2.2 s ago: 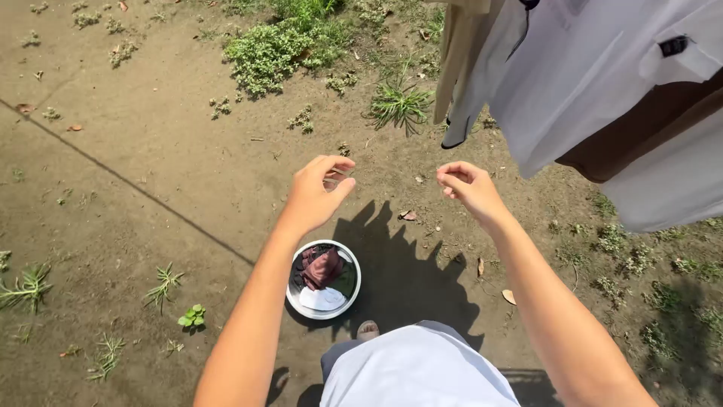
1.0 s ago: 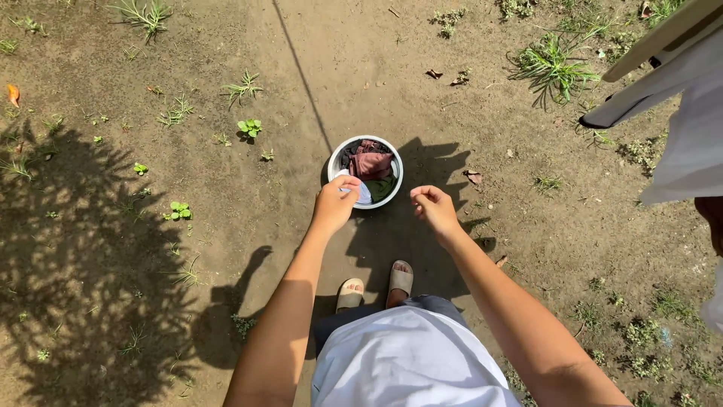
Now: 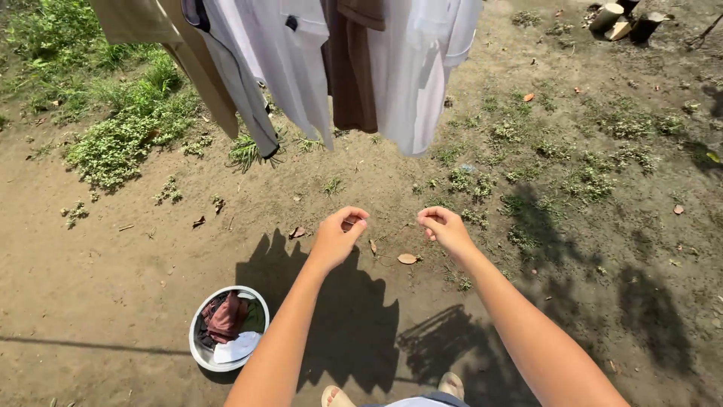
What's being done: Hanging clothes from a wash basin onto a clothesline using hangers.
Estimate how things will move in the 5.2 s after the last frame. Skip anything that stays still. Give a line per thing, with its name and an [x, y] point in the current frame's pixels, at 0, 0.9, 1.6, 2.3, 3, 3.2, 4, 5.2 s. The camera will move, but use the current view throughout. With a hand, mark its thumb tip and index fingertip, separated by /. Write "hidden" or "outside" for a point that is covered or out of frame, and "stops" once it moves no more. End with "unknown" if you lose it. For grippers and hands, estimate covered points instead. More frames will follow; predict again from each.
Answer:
orange plastic hanger: hidden outside outside outside [633, 24] [575, 150] [373, 294] [162, 252]
left hand: [363, 225]/[365, 220] outside outside outside [571, 107]/[536, 106] [537, 190]/[491, 188] [358, 319]/[354, 318] [164, 320]/[166, 319]
right hand: [420, 218]/[418, 217] [560, 77]/[557, 76] outside outside [603, 9]/[593, 7] [532, 134]/[516, 130] [365, 277]/[365, 278] [183, 253]/[192, 257]

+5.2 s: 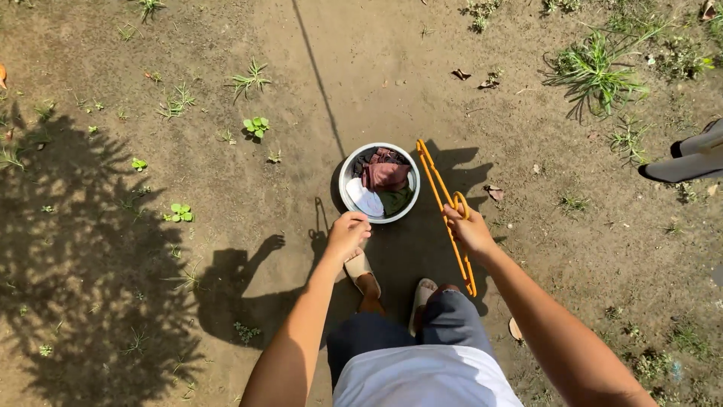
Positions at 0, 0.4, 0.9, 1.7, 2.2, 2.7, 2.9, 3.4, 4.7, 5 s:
orange plastic hanger: [450, 215] [445, 170] [446, 164] [440, 167] [444, 165] [457, 169] [473, 175] [520, 193] [625, 156] [546, 174]
maroon shorts: [385, 173] [385, 173] [394, 166] [387, 186] [412, 164] [430, 175] [444, 190] [446, 234] [471, 211] [513, 226]
left hand: [365, 224]/[365, 219] [379, 177]/[379, 174] [397, 162]/[390, 147] [408, 171]/[400, 168] [418, 171]/[415, 172] [427, 216]/[426, 201] [422, 196]/[421, 169] [489, 202]/[479, 194] [442, 233]/[417, 211] [529, 222]/[512, 184]
right hand: [446, 206]/[444, 216] [450, 166]/[444, 175] [451, 160]/[446, 168] [446, 166]/[443, 174] [438, 153]/[436, 164] [458, 168]/[457, 172] [487, 181]/[487, 183] [486, 198]/[503, 188] [625, 136]/[622, 134] [543, 174]/[533, 167]

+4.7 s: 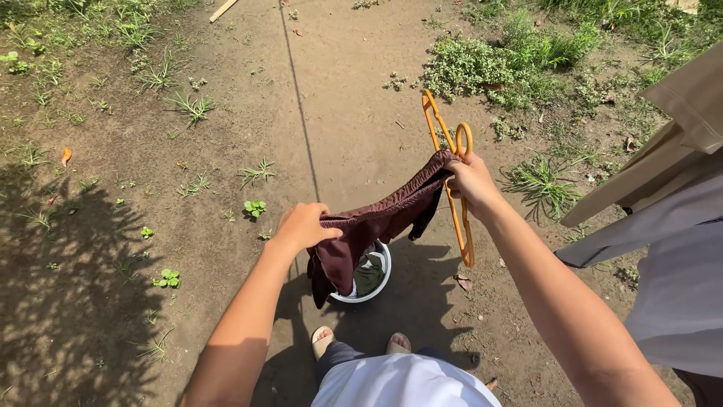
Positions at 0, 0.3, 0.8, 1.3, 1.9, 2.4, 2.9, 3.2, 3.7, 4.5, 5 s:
orange plastic hanger: [454, 175] [406, 188] [426, 198] [446, 234] [452, 223] [494, 215] [460, 213] [462, 221] [456, 249] [428, 235] [414, 227]
maroon shorts: [373, 228] [404, 239] [400, 241] [360, 229] [391, 257] [377, 223] [396, 266] [395, 244] [383, 249] [318, 231] [380, 241]
left hand: [340, 234]/[325, 220] [390, 215]/[379, 190] [397, 184]/[406, 172] [293, 184]/[303, 179] [353, 237]/[340, 226] [319, 229]/[333, 225] [359, 224]/[352, 228] [340, 204]/[334, 206] [336, 208]/[342, 206] [336, 196]/[326, 178] [363, 189]/[357, 182]
right hand: [449, 162]/[448, 161] [402, 186]/[399, 184] [422, 212]/[422, 192] [443, 219]/[438, 220] [447, 216]/[447, 216] [484, 229]/[479, 222] [467, 231]/[471, 223] [466, 240]/[473, 230] [450, 247]/[449, 240] [428, 229]/[435, 235] [415, 224]/[421, 226]

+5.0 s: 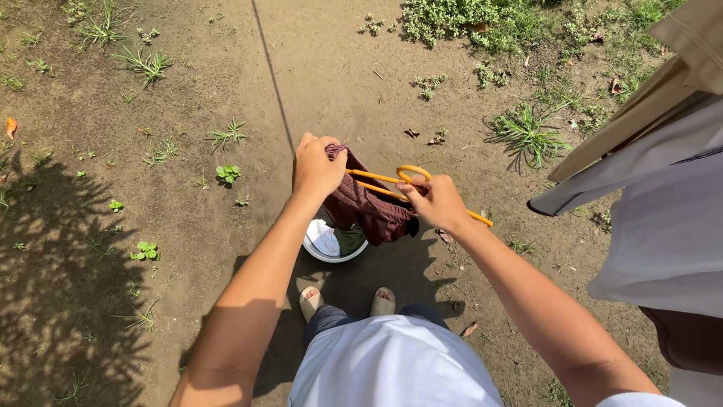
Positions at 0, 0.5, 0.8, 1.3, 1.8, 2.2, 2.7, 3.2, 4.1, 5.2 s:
orange plastic hanger: [398, 189] [401, 181] [392, 180] [389, 175] [393, 169] [389, 163] [372, 134] [352, 109] [301, 99] [306, 112]
maroon shorts: [364, 206] [338, 200] [337, 198] [357, 200] [331, 193] [341, 190] [318, 189] [322, 183] [311, 176] [331, 162]
left hand: [343, 151]/[336, 143] [358, 153]/[356, 141] [347, 151]/[345, 135] [362, 172]/[354, 155] [340, 151]/[337, 147] [348, 147]/[345, 145] [332, 131]/[331, 130] [306, 116]/[304, 109] [254, 108]/[253, 107] [260, 121]/[258, 117]
right hand: [399, 185]/[405, 187] [403, 181]/[402, 184] [395, 180]/[393, 182] [399, 183]/[388, 179] [399, 171]/[391, 168] [401, 155]/[399, 145] [371, 198]/[374, 175] [363, 191]/[367, 164] [396, 196]/[395, 180] [444, 133]/[433, 127]

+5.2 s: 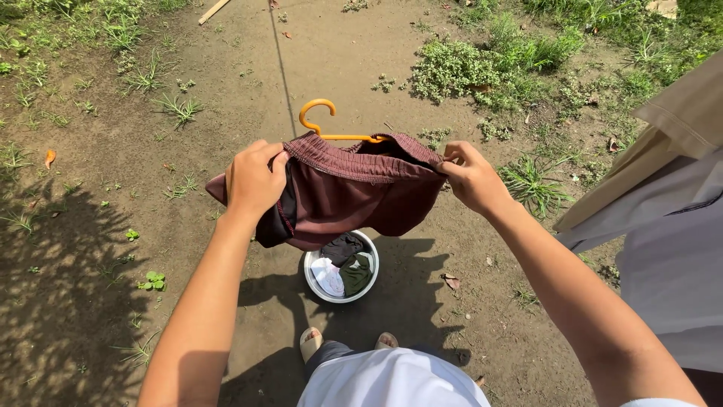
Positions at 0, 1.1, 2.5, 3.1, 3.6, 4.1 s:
orange plastic hanger: [325, 147] [358, 178] [375, 192] [344, 171] [333, 165] [320, 180]
maroon shorts: [345, 192] [360, 208] [371, 222] [365, 205] [350, 214] [309, 214]
left hand: [285, 153]/[283, 150] [318, 178]/[318, 172] [326, 186]/[338, 170] [331, 205]/[322, 193] [317, 208]/[320, 194] [252, 193]/[251, 178]
right hand: [450, 172]/[440, 165] [444, 159]/[443, 143] [439, 197]/[427, 184] [377, 186]/[386, 182] [350, 182]/[346, 171] [342, 181]/[334, 178]

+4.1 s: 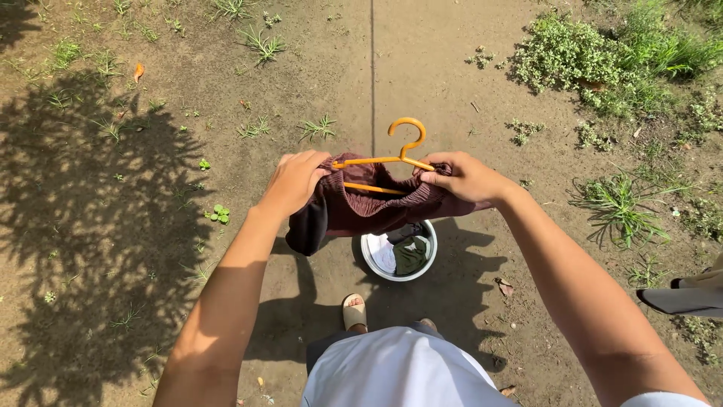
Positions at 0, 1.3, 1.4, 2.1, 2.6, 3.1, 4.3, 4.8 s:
orange plastic hanger: [398, 172] [397, 171] [406, 162] [402, 170] [389, 160] [386, 159] [377, 159] [408, 173]
maroon shorts: [378, 206] [367, 220] [368, 218] [398, 208] [376, 205] [380, 203] [370, 199] [391, 211]
left hand: [325, 171]/[327, 155] [329, 152]/[330, 148] [324, 159]/[322, 148] [358, 173]/[356, 152] [342, 160]/[340, 144] [339, 160]/[343, 146] [327, 155]/[335, 139] [355, 164]/[364, 149]
right hand: [422, 179]/[413, 173] [414, 171]/[416, 173] [427, 162]/[428, 165] [424, 172]/[427, 167] [444, 187]/[449, 150] [456, 172]/[454, 158] [450, 187]/[454, 157] [467, 197]/[476, 179]

